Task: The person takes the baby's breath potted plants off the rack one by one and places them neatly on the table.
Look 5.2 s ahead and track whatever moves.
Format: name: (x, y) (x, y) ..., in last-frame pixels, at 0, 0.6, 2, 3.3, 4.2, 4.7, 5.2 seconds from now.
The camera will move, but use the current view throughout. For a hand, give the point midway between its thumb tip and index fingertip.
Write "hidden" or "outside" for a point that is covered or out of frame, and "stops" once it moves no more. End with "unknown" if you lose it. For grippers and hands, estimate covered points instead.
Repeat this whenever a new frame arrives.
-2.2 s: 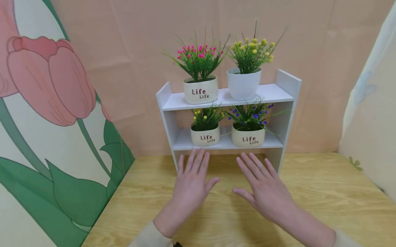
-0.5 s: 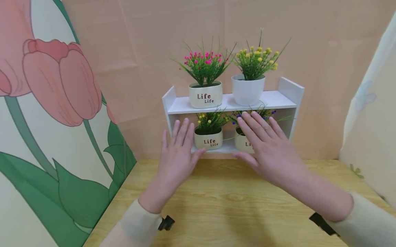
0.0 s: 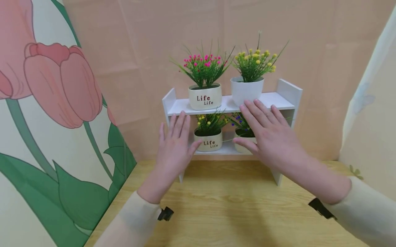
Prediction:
yellow flower plant in plain white pot: (247, 86) (247, 86) (247, 86) (247, 85) (249, 84) (257, 85) (270, 88)
left hand: (202, 127) (198, 117) stops
right hand: (246, 124) (256, 106) (266, 82) (257, 78) (259, 78) (265, 79) (278, 83)

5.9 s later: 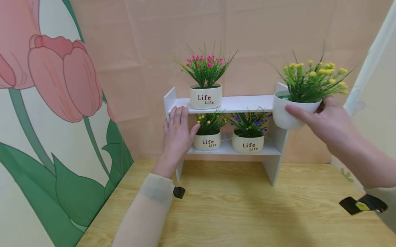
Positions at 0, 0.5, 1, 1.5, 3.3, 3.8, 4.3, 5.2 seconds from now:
yellow flower plant in plain white pot: (297, 104) (309, 119) (320, 137) (319, 152) hidden hidden (322, 199) (323, 200)
right hand: (303, 101) (315, 113) (324, 131) (324, 146) unknown

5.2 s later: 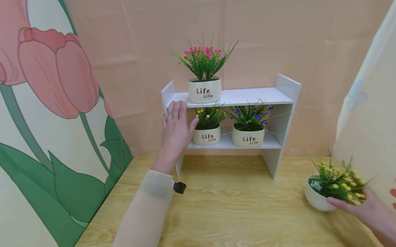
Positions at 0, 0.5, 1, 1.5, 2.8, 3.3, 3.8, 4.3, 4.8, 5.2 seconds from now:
yellow flower plant in plain white pot: (325, 193) (309, 196) stops
right hand: (345, 182) (357, 173) (350, 156) (330, 132) (255, 84) (240, 78) (229, 78) (222, 78) (215, 78) (214, 80)

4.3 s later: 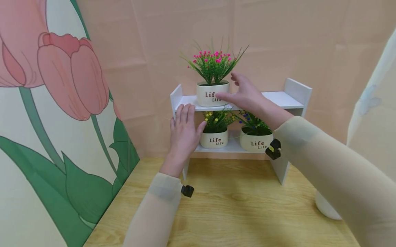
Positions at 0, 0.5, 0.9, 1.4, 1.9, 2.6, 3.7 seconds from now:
pink flower plant in cream Life pot: (213, 86) (213, 86) (213, 87) (213, 86) (213, 87) (213, 87) (221, 78)
right hand: (231, 81) (224, 82) (223, 84) (223, 84) (222, 84) (222, 85) (228, 77)

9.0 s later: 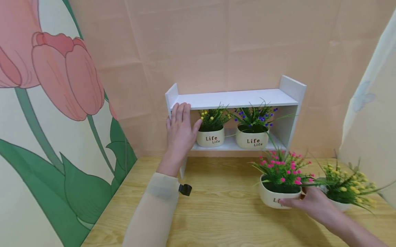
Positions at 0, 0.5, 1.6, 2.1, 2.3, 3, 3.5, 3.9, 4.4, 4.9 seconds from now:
right hand: (290, 185) (290, 186) (292, 192) (300, 203) (299, 203) (304, 189) (310, 178) (309, 166) (309, 129) (292, 108)

